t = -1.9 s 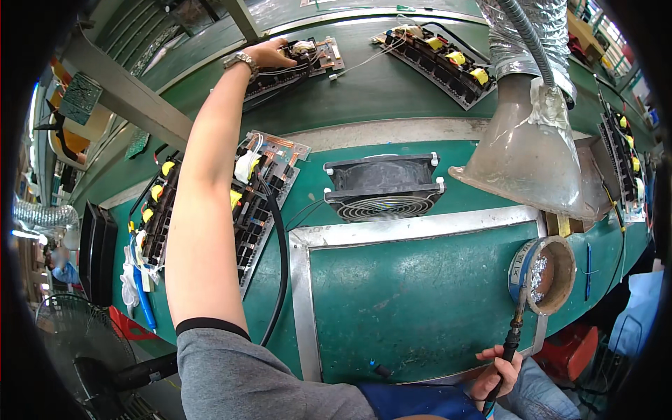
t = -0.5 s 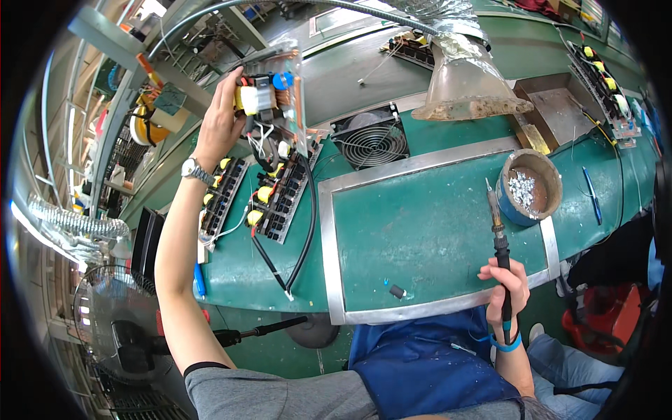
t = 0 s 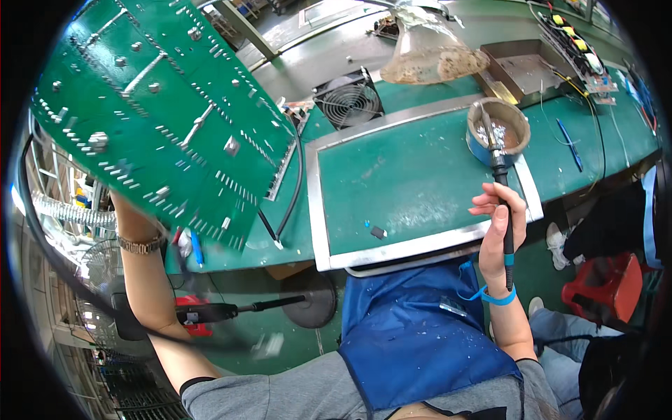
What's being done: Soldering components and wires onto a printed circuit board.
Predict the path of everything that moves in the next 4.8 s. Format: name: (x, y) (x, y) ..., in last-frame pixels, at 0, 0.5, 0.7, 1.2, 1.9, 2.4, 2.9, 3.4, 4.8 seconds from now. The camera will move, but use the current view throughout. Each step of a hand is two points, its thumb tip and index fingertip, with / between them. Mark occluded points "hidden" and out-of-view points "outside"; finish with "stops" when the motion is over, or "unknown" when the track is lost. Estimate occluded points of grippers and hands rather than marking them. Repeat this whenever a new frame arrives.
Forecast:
large green circuit board with cables: (158, 115) (412, 203) (427, 201) (420, 203) stops
soldering iron: (501, 184) (501, 224) (495, 223) (487, 217) (475, 157) (426, 153) (419, 154) (423, 155) (424, 175)
solder wire: hidden (258, 209) (258, 209) (254, 201) (324, 173) (337, 160) (337, 163) (332, 158) (346, 170)
left hand: (130, 161)/(144, 139) (394, 193)/(413, 191) (413, 197)/(422, 188) (252, 207)/(254, 197) (322, 204)/(336, 188) (339, 189)/(345, 174) (334, 195)/(346, 177) (332, 189)/(340, 171) (340, 201)/(354, 184)
right hand: (503, 208)/(494, 184) (485, 253)/(495, 226) (463, 253)/(486, 227) (460, 254)/(475, 227) (489, 167)/(492, 148) (434, 149)/(433, 141) (426, 143)/(423, 141) (432, 144)/(430, 142) (433, 163)/(433, 163)

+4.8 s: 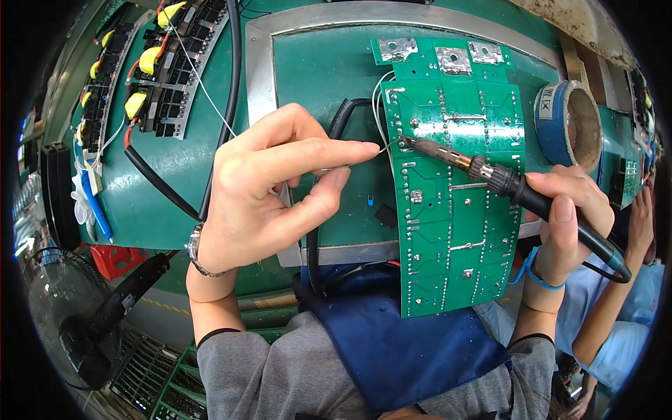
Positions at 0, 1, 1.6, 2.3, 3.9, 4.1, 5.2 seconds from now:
soldering iron: (517, 189) (508, 220) (510, 232) (508, 251) (495, 285) (503, 295) (483, 319)
solder wire: (381, 150) (394, 175) (390, 191) (391, 218) (397, 249) (401, 248) (401, 274)
left hand: (321, 174)/(363, 147) (344, 198)/(385, 176) (345, 207)/(378, 191) (357, 226)/(381, 216) (363, 263)/(389, 252) (365, 263)/(393, 252) (360, 298)/(395, 278)
right hand: (553, 199)/(535, 172) (536, 231)/(525, 206) (546, 243)/(531, 219) (537, 263)/(528, 240) (519, 309)/(514, 277) (528, 320)/(521, 286) (507, 340)/(503, 315)

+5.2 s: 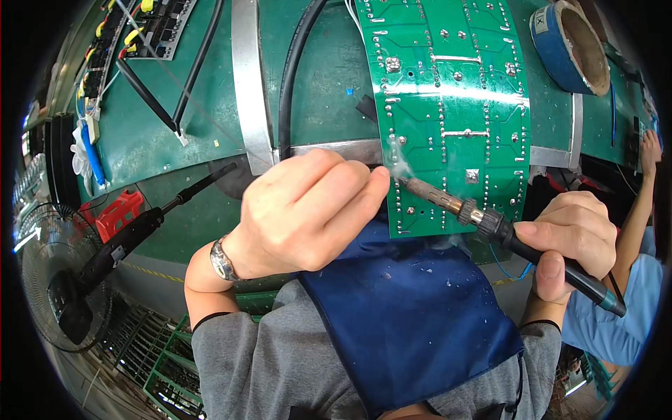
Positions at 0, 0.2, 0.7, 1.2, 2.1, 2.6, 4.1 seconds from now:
soldering iron: (504, 231) (527, 248) (504, 252) (497, 268) (491, 58) (468, 45) (479, 108)
solder wire: (390, 174) (393, 237) (392, 197) (390, 225) outside outside (362, 28)
left hand: (340, 208)/(382, 176) (348, 247)/(377, 230) (346, 229)/(377, 200) (346, 242)/(373, 226) (308, 11)/outside (319, 14)/outside (337, 49)/(347, 26)
right hand: (541, 261)/(530, 230) (563, 281)/(551, 246) (530, 275)/(522, 246) (523, 291)/(518, 263) (512, 93)/(518, 46) (493, 79)/(493, 36) (505, 141)/(505, 104)

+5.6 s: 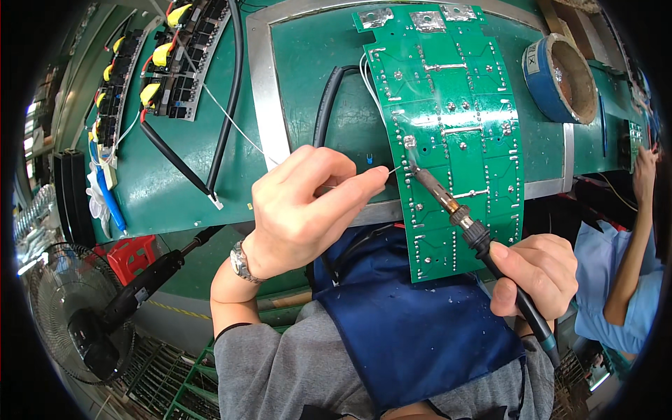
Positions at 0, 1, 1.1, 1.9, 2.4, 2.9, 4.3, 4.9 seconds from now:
soldering iron: (481, 244) (467, 263) (466, 265) (464, 282) (474, 293) (467, 292) (463, 318) (466, 329)
solder wire: (391, 172) (398, 188) (399, 189) (399, 208) (402, 227) (406, 221) (408, 251) (408, 267)
left hand: (358, 185)/(378, 169) (359, 204)/(390, 187) (361, 206)/(393, 188) (373, 219)/(389, 209) (374, 236)/(391, 230) (376, 235)/(397, 224) (377, 264)/(400, 259) (367, 285)/(397, 271)
right hand: (491, 273)/(498, 247) (471, 300)/(477, 274) (472, 303)/(479, 275) (466, 315)/(473, 292) (481, 329)/(487, 302) (473, 326)/(480, 301) (464, 350)/(472, 328) (468, 359)/(474, 337)

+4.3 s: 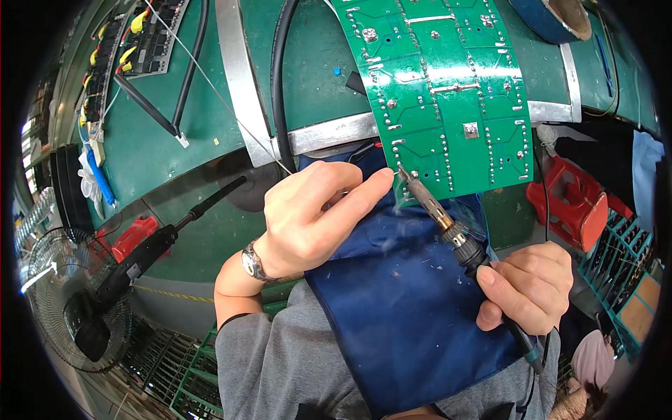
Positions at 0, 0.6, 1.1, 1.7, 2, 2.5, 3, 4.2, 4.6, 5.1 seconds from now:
large green circuit board with cables: (428, 29) (428, 29) (428, 29) (428, 29) (428, 29) (428, 29) (413, 27) (402, 21) stops
soldering iron: (474, 258) (478, 276) (507, 270) (585, 86) (558, 83) (579, 62) (604, 75) outside outside outside
solder wire: (395, 173) (397, 196) (358, 154) outside outside outside outside outside outside outside
left hand: (360, 195)/(383, 179) (350, 223)/(382, 198) (325, 174)/(339, 153) outside outside outside outside outside outside outside
right hand: (477, 303)/(487, 270) (483, 319)/(489, 287) (510, 326)/(520, 278) (591, 103)/(592, 82) (574, 124)/(566, 90) (589, 74)/(583, 44) (595, 59)/(594, 56) outside unknown

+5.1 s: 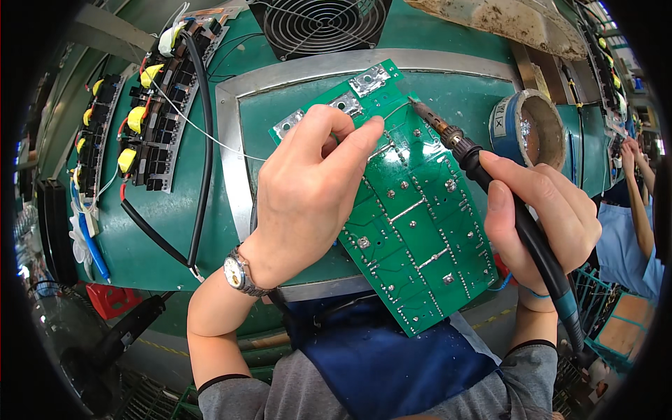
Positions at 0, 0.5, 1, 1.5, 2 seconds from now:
soldering iron: (478, 168) (499, 194) (512, 209) (488, 213) (505, 231)
solder wire: (386, 118) (399, 137) (404, 144) (416, 145) (426, 165)
left hand: (356, 146)/(375, 123) (367, 164)/(389, 141) (367, 168)/(396, 147) (369, 191)/(402, 154) (371, 191)/(417, 172)
right hand: (502, 182)/(497, 156) (521, 204)/(521, 181) (527, 226)/(533, 202) (504, 231)/(505, 208) (520, 251)/(526, 228)

